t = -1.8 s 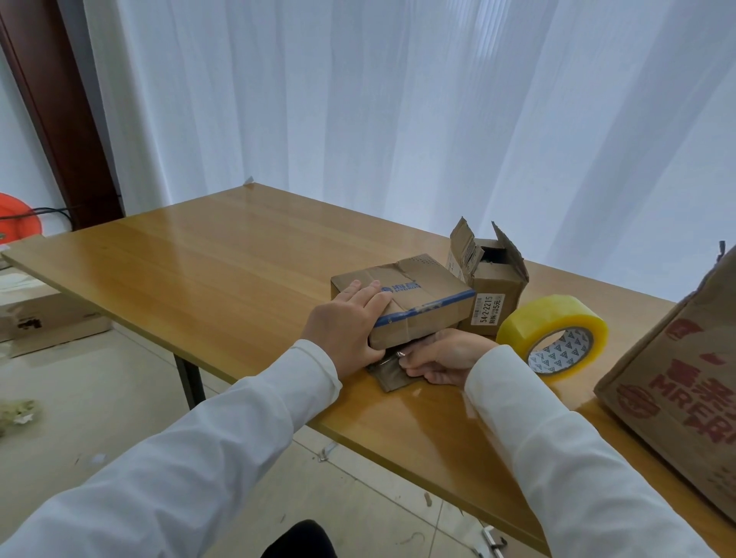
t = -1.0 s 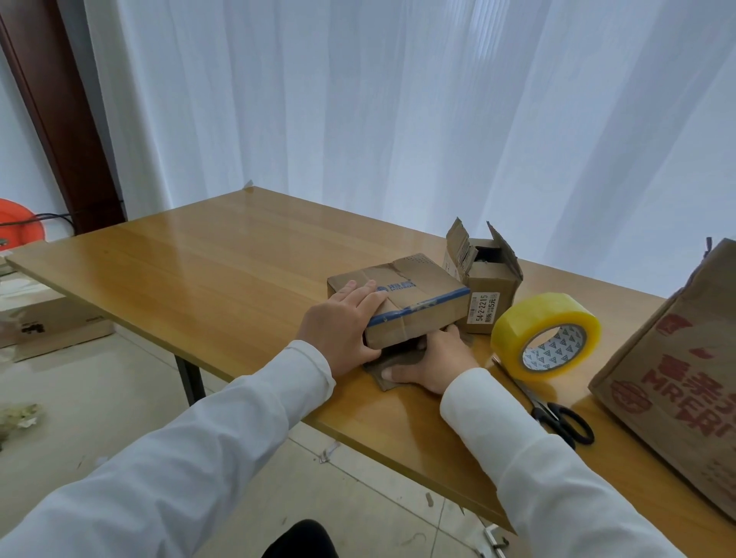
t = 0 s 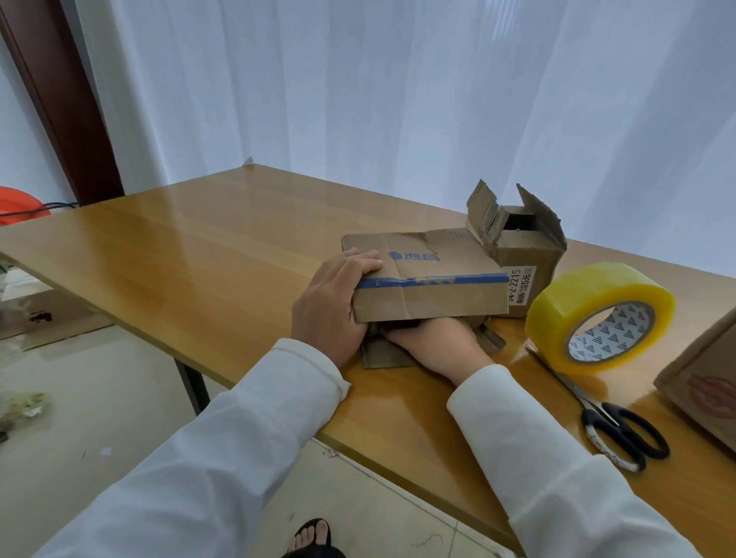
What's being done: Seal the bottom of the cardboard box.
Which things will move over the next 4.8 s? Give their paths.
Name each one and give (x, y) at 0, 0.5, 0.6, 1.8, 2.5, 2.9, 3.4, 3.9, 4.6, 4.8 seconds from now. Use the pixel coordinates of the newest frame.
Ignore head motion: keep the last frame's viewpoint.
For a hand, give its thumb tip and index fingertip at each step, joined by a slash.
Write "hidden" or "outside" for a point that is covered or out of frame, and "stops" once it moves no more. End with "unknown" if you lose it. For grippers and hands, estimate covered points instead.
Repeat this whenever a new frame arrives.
cardboard box with blue stripe: (425, 285) (429, 288) (430, 288) (426, 278) (428, 276) (425, 275) (431, 266) (435, 259) (424, 237) (409, 239)
left hand: (382, 295)/(378, 259) (385, 295)/(378, 260) (382, 295)/(378, 261) (400, 303)/(347, 233) (365, 283)/(355, 245) (353, 287)/(350, 272) (369, 275)/(358, 249) (405, 299)/(357, 220) (406, 296)/(347, 227) (392, 292)/(339, 232)
right hand: (378, 324)/(392, 304) (377, 312)/(400, 288) (372, 311)/(393, 283) (368, 334)/(369, 318) (379, 309)/(381, 312) (366, 322)/(357, 310) (386, 322)/(384, 318) (409, 277)/(405, 276) (417, 261)/(411, 263) (405, 249)/(398, 256)

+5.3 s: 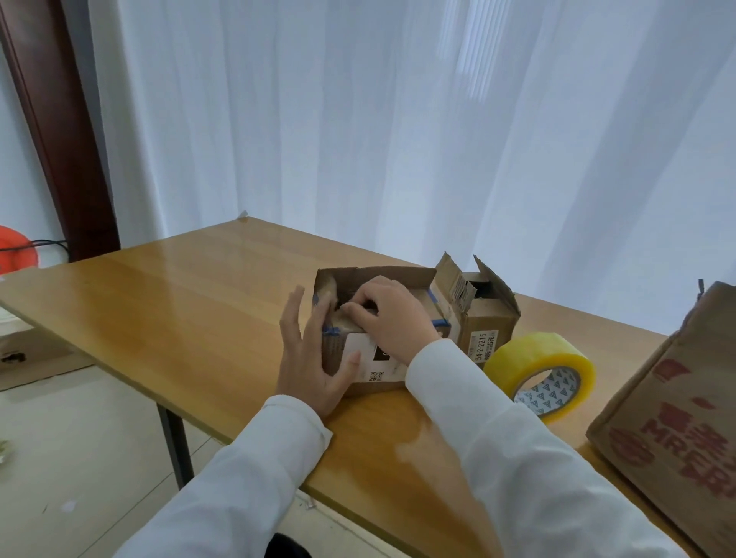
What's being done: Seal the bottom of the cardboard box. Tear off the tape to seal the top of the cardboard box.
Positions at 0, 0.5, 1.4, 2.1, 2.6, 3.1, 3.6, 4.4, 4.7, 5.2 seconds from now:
yellow packing tape roll: (542, 377) (542, 377) (542, 377) (536, 370) (542, 319) (523, 308) (517, 308) (531, 314) (526, 315) (550, 308)
black-handled scissors: (534, 460) (534, 460) (534, 460) (534, 460) (472, 427) (467, 435) stops
left hand: (358, 344)/(330, 290) (356, 320)/(347, 268) (371, 324)/(367, 283) (502, 406)/(470, 343) (495, 400)/(494, 411) (450, 281)/(481, 330) (460, 310)/(465, 329) (479, 315)/(468, 352) (475, 323)/(468, 357) (510, 321)/(494, 331)
right hand: (345, 303)/(348, 309) (347, 306)/(348, 291) (387, 277)/(392, 282) (531, 372)/(526, 328) (538, 299)/(546, 278) (541, 296)/(529, 269) (519, 299)/(526, 266) (527, 306)/(528, 267) (507, 311)/(520, 267) (555, 314)/(547, 264)

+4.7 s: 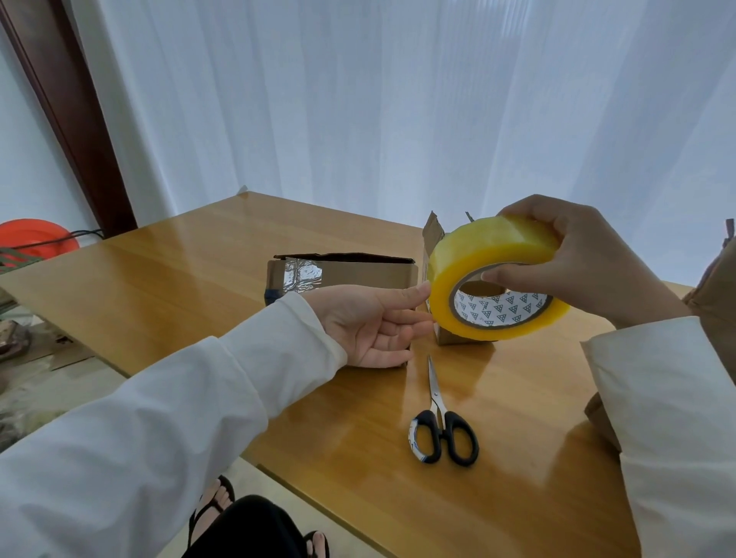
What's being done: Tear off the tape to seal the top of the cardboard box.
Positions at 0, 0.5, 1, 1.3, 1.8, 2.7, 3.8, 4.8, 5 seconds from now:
yellow packing tape roll: (498, 278) (517, 270) (517, 279) (520, 279) (496, 259) (467, 330) (441, 327) (445, 309) (443, 307)
left hand: (434, 291)/(435, 329) (466, 287)/(458, 299) (448, 292)/(446, 314) (448, 292)/(447, 318) (467, 296)/(460, 266) (470, 341)/(472, 299) (432, 330)/(430, 298) (464, 305)/(429, 306) (462, 304)/(428, 305)
right hand: (473, 275)/(487, 221) (517, 276)/(513, 214) (492, 272)/(502, 221) (490, 272)/(501, 219) (519, 241)/(484, 229) (455, 312)/(454, 306) (451, 303)/(442, 286) (445, 290)/(447, 292) (442, 290)/(439, 287)

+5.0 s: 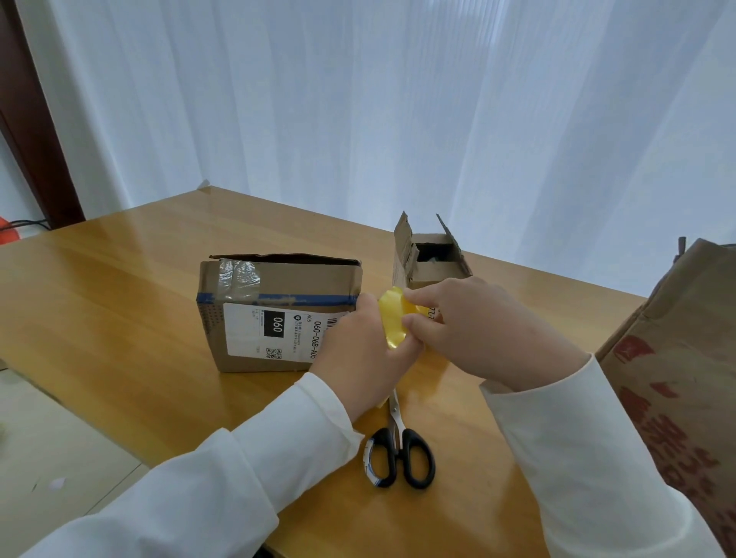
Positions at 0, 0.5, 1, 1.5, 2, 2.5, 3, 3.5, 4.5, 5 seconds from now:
yellow packing tape roll: (398, 326) (400, 324) (411, 314) (411, 313) (416, 312) (420, 315) (417, 317) (418, 321) (442, 369) (440, 366)
left hand: (422, 318)/(388, 317) (421, 316)/(385, 314) (421, 323)/(395, 312) (428, 318)/(401, 309) (434, 318)/(404, 308) (440, 318)/(407, 312) (441, 318)/(406, 311) (445, 312)/(407, 311) (450, 305)/(444, 306) (436, 288)/(424, 296)
right hand: (401, 304)/(399, 299) (396, 302)/(412, 288) (399, 311)/(428, 298) (400, 314)/(429, 336) (399, 311)/(428, 305) (401, 314)/(440, 314) (405, 312)/(429, 321) (442, 298)/(438, 310) (440, 294)/(449, 313) (415, 295)/(435, 308)

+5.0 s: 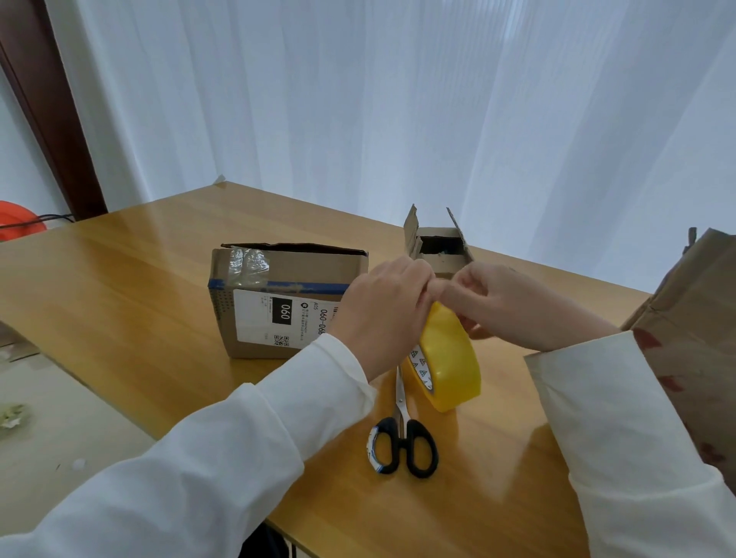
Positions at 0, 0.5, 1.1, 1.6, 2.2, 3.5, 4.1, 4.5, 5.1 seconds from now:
cardboard box with blue stripe: (286, 300) (286, 300) (286, 300) (286, 300) (286, 300) (282, 314) (278, 314) (290, 315) (297, 314)
yellow packing tape roll: (443, 356) (418, 261) (287, 189) (280, 219) (287, 220) (260, 221) (242, 218) stops
left hand: (440, 278)/(428, 287) (373, 166)/(370, 186) (201, 151)/(203, 173) (212, 222)/(207, 228) (217, 228)/(218, 238) (222, 271)/(222, 282) (227, 270)/(218, 283) (225, 261)/(231, 265) (237, 265)/(253, 281)
right hand: (419, 284)/(439, 299) (443, 275)/(427, 236) (267, 159)/(272, 109) (237, 178)/(252, 158) (233, 173)/(257, 163) (275, 173)/(278, 195) (251, 161)/(282, 187) (251, 164)/(277, 191) (254, 162)/(275, 194)

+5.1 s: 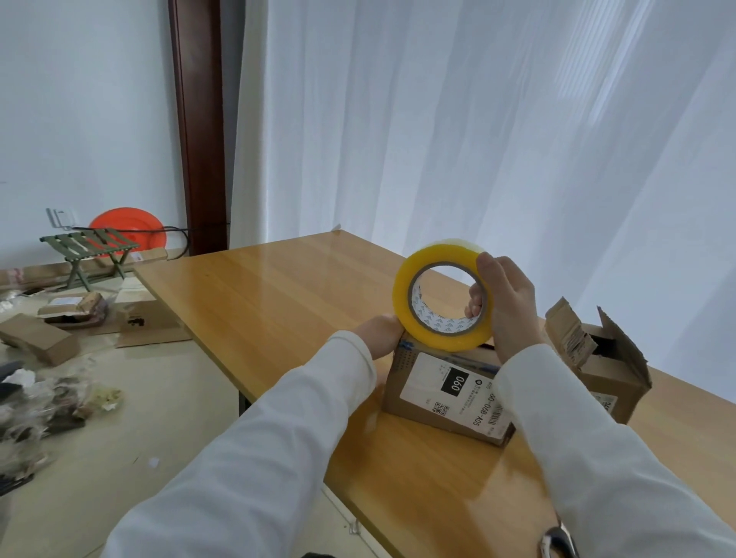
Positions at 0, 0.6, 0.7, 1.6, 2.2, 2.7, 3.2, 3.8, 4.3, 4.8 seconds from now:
cardboard box with blue stripe: (454, 387) (482, 388) (481, 387) (488, 396) (485, 393) (455, 390) (406, 384) (404, 377) stops
yellow packing tape roll: (444, 296) (521, 310) (547, 317) (557, 323) (654, 399) (603, 409) (525, 412) (521, 412) stops
left hand: (399, 326)/(404, 341) (421, 316)/(412, 347) (423, 315)/(408, 341) (466, 329)/(465, 329) (490, 318)/(462, 324) (465, 320)/(422, 329) (426, 320)/(379, 323) (482, 330)/(466, 343) (491, 337)/(455, 351) (488, 336)/(457, 345)
right hand: (478, 254)/(476, 279) (517, 251)/(530, 279) (530, 259)/(546, 285) (525, 269)/(550, 289) (581, 324)/(634, 355) (545, 345)/(565, 364) (477, 355)/(496, 367) (481, 356)/(498, 375) (509, 347)/(516, 353) (558, 542)/outside

